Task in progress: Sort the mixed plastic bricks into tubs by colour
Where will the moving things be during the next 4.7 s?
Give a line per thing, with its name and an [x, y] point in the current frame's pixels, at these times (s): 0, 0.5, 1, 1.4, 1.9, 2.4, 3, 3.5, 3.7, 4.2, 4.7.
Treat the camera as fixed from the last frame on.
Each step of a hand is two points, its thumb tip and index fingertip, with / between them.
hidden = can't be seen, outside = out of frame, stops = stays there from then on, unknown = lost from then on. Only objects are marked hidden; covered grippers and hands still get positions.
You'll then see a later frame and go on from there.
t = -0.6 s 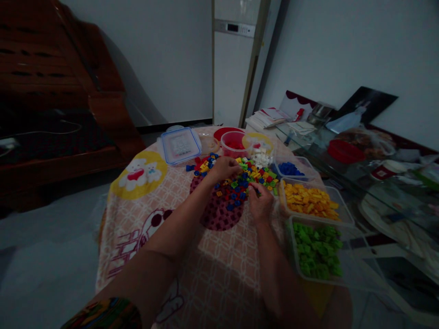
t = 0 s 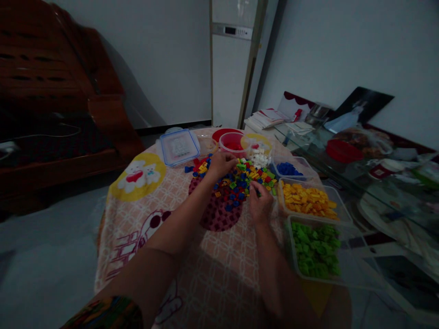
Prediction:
small red brick: hidden hidden hidden [240, 185] [243, 186] [244, 186] [239, 184] [234, 146] hidden hidden hidden
left hand: [238, 162]/[237, 165] [230, 148]/[233, 144] [222, 192]/[228, 193] [234, 187]/[236, 188] [241, 187]/[241, 188] [242, 188]/[241, 189] [242, 190]/[238, 189] [234, 150]/[234, 146] [233, 141]/[236, 134] [251, 181]/[246, 185] [244, 171]/[241, 170]
right hand: [252, 187]/[249, 183] [252, 187]/[248, 184] [252, 187]/[247, 184] [242, 188]/[238, 184] [245, 188]/[240, 187] [246, 189]/[242, 189] [247, 189]/[243, 189] [246, 189]/[244, 189] [248, 188]/[245, 187] [253, 185]/[248, 181] [252, 186]/[249, 182]

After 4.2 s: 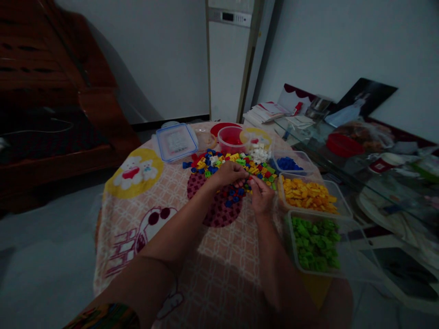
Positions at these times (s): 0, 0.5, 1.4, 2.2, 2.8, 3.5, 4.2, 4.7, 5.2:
left hand: [251, 176]/[245, 180] [243, 166]/[240, 165] [229, 184]/[233, 182] [228, 187]/[232, 186] [239, 183]/[242, 183] [242, 183]/[244, 183] [237, 176]/[234, 181] [231, 182]/[234, 184] [232, 184]/[233, 184]
right hand: [253, 181]/[247, 177] [252, 181]/[249, 177] [249, 186]/[242, 179] [250, 185]/[244, 180] [245, 184]/[240, 182] [246, 184]/[241, 184] [249, 183]/[246, 183] [258, 181]/[254, 180] [257, 182]/[253, 180]

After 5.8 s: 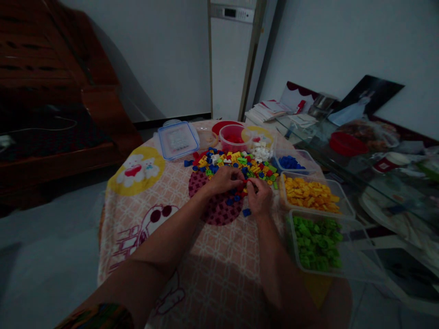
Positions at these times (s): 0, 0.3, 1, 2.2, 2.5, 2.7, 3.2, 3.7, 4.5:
left hand: [241, 182]/[243, 183] [240, 182]/[242, 183] [243, 184]/[244, 185] [235, 134]/[236, 130] [240, 150]/[242, 147] [246, 171]/[245, 175] [253, 180]/[249, 181] [239, 157]/[238, 155] [244, 167]/[246, 169]

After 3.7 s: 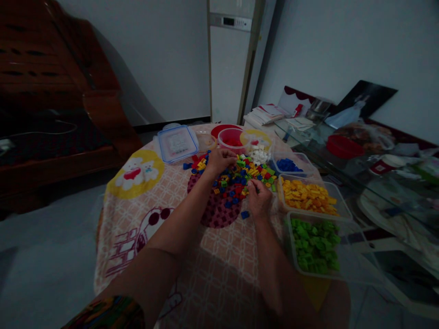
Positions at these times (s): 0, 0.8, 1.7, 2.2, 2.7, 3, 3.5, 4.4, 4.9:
small red brick: hidden hidden hidden hidden hidden hidden [239, 189] [244, 184] [247, 182]
left hand: [237, 160]/[236, 158] [243, 170]/[244, 171] [241, 172]/[237, 175] [231, 135]/[233, 134] [240, 181]/[240, 182] [237, 192]/[238, 189] [231, 189]/[237, 191] [238, 185]/[238, 186] [242, 184]/[246, 182]

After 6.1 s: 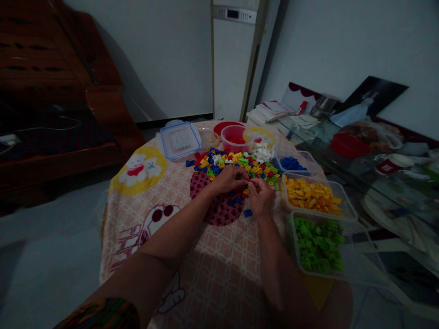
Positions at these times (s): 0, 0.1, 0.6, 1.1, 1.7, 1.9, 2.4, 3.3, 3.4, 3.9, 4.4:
small red brick: [248, 181] [248, 181] [248, 182] [247, 182] [248, 182] [247, 182] [248, 182] [244, 178] [244, 176] [244, 172] [236, 137]
left hand: [249, 182]/[246, 183] [249, 183]/[246, 183] [249, 184]/[246, 184] [249, 187]/[245, 186] [249, 185]/[246, 184] [248, 186]/[245, 184] [250, 185]/[246, 184] [248, 183]/[243, 181] [248, 181]/[243, 178] [248, 176]/[243, 176] [235, 138]/[235, 137]

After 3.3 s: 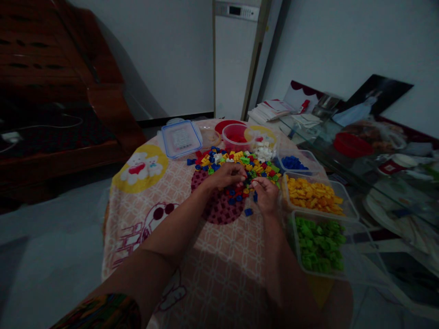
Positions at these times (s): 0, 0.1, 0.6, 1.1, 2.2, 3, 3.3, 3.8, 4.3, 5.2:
small red brick: [245, 177] [245, 175] [245, 171] [237, 135] hidden hidden hidden hidden hidden hidden
small red brick: hidden hidden hidden hidden [250, 182] [249, 182] [249, 181] [248, 174] [242, 140] hidden
left hand: [249, 182]/[244, 180] [249, 179]/[244, 177] [249, 175]/[245, 175] [236, 137]/[237, 136] [258, 176]/[249, 183] [257, 179]/[247, 184] [255, 177]/[244, 181] [249, 173]/[249, 174] [244, 139]/[242, 136] [258, 180]/[250, 182]

